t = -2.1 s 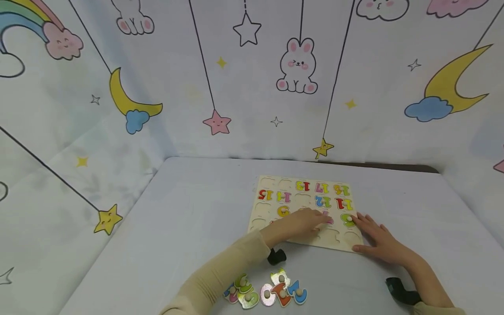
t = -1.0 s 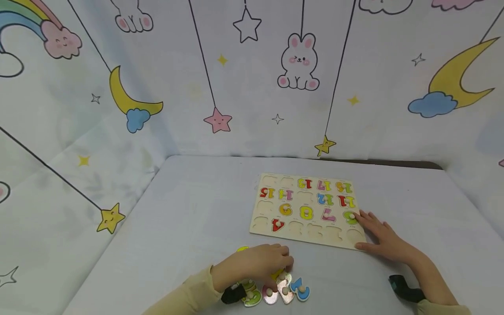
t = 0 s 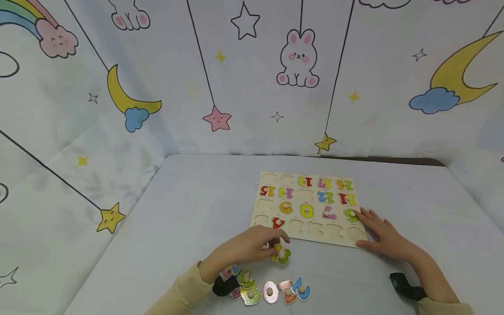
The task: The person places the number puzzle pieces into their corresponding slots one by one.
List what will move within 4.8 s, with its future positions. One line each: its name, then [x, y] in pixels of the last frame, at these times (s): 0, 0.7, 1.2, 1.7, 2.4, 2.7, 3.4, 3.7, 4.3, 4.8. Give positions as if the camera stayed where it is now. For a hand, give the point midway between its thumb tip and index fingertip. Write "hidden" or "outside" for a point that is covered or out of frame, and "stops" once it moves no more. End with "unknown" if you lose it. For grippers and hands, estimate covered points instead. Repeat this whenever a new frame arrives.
yellow-green number 13 piece: [280, 255] [284, 261] [290, 239] [299, 207] [298, 194] [300, 191] [309, 195] stops
left hand: [285, 252] [292, 256] [293, 233] [302, 200] [303, 188] [306, 187] [316, 189] [315, 191] [312, 195] [305, 196]

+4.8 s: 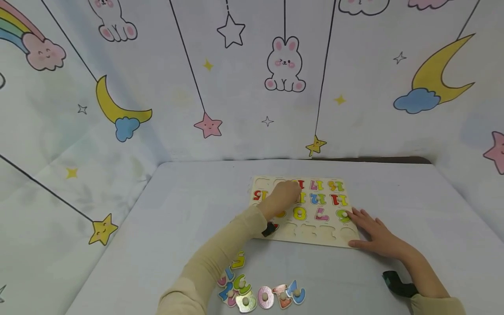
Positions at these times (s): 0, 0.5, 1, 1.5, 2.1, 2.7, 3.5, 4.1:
green number 3 piece: [242, 284] [242, 284] [242, 284] [242, 284] [243, 287] [258, 271] [277, 231] [282, 215]
left hand: [298, 198] [296, 199] [292, 202] [273, 251] [244, 295] [261, 277] [283, 236] [288, 219]

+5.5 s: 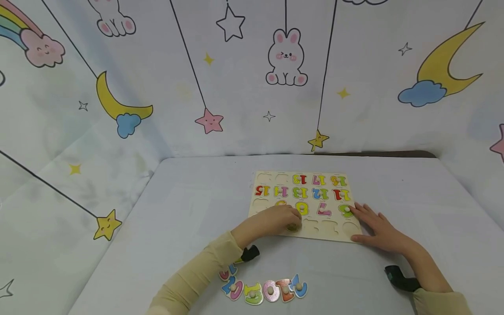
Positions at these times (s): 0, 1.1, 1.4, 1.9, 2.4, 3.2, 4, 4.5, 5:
pink number 0 piece: [271, 290] [271, 290] [282, 276] [299, 253] [316, 230] [352, 220] [353, 225] [351, 229] [349, 227]
left hand: [298, 231] [272, 280] [278, 293] [281, 291] [325, 234] [360, 220] [362, 228] [357, 225] [327, 224]

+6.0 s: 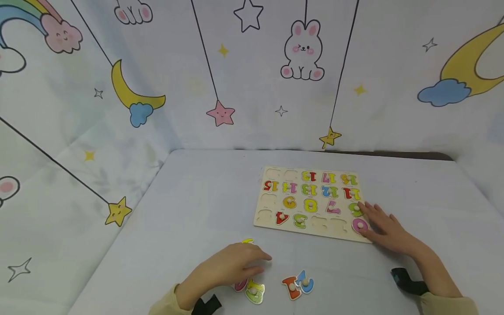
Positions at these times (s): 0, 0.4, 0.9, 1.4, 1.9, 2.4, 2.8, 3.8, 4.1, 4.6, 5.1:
yellow-green number 19 piece: [254, 291] [254, 291] [254, 291] [254, 291] [254, 291] [259, 291] [265, 262] [291, 172] [291, 174] stops

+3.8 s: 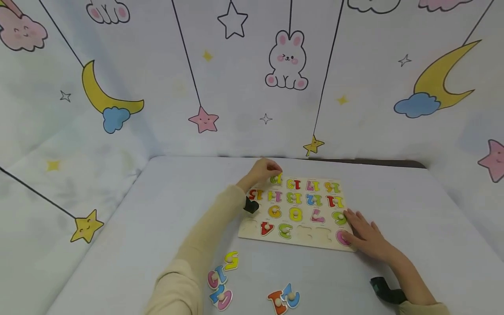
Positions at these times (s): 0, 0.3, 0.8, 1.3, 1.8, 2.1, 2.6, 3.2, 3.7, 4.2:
blue-pink number 10 piece: [217, 277] [217, 277] [217, 277] [217, 277] [217, 277] [217, 277] [218, 277] [227, 276] [248, 228] [253, 205]
left hand: [283, 172] [283, 175] [282, 176] [280, 184] [268, 217] [230, 257] [219, 282] [228, 275] [246, 228] [252, 202]

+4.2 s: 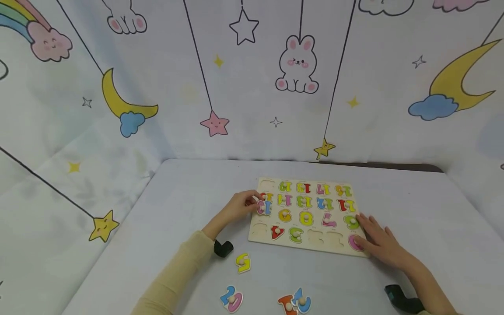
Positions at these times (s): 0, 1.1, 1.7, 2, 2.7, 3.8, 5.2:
yellow number 5 piece: [243, 263] [243, 263] [244, 260] [246, 262] [260, 231] stops
blue-pink number 20 piece: [232, 299] [232, 299] [232, 299] [232, 299] [232, 299] [236, 294] [259, 200]
left hand: [263, 205] [263, 213] [247, 263] [251, 264] [262, 229] [239, 301] [262, 204]

